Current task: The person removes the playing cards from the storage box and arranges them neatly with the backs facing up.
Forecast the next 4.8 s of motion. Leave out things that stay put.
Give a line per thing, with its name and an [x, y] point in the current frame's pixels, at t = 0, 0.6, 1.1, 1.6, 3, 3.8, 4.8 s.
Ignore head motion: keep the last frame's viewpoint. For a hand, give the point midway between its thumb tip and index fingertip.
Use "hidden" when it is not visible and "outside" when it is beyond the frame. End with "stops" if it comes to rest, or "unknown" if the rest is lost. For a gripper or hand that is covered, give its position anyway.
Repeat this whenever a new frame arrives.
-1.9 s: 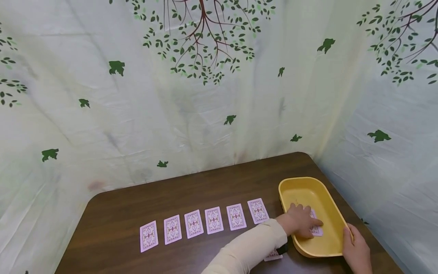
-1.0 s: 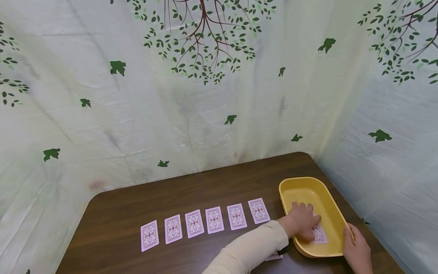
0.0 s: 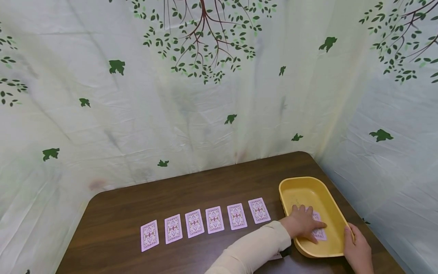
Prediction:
pink-backed playing card: [318, 228] [317, 226] [317, 226] [317, 226] [313, 213] [265, 228] [240, 247]
left hand: [316, 234] [314, 233] [313, 232] [313, 232] [310, 217] [264, 232] [239, 250]

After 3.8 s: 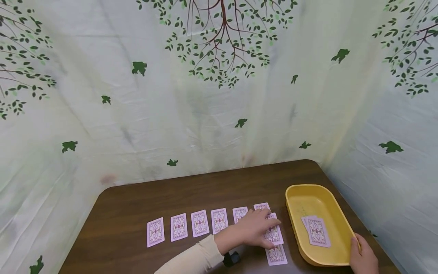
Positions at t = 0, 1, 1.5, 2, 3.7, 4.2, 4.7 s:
pink-backed playing card: [272, 231] [246, 249] [248, 248] [248, 249] [249, 250] [254, 241] [254, 241]
left hand: [271, 235] [244, 251] [246, 252] [246, 255] [246, 254] [266, 236] [299, 221]

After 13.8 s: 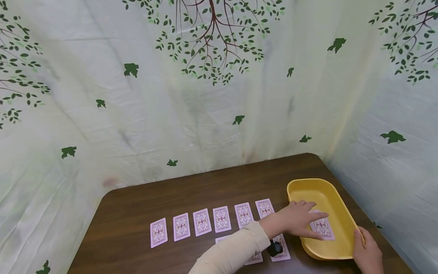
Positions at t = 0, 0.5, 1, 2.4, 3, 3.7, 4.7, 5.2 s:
pink-backed playing card: [322, 227] [325, 227] [325, 227] [326, 227] [325, 228] [326, 217] [249, 228] [215, 241]
left hand: [319, 227] [324, 234] [322, 236] [322, 234] [321, 235] [322, 225] [248, 235] [214, 244]

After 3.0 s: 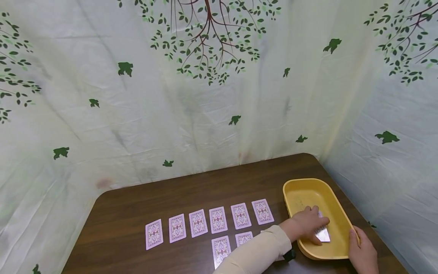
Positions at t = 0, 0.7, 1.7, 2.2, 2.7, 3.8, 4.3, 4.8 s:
pink-backed playing card: [321, 228] [322, 217] [246, 229] [211, 242] [197, 252] [195, 257] stops
left hand: [317, 235] [318, 225] [245, 236] [210, 246] [195, 258] stops

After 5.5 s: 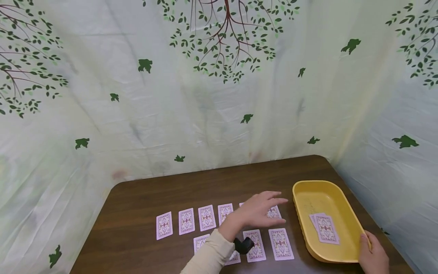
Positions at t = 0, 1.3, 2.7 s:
left hand: [279, 212] [328, 234] [329, 236]

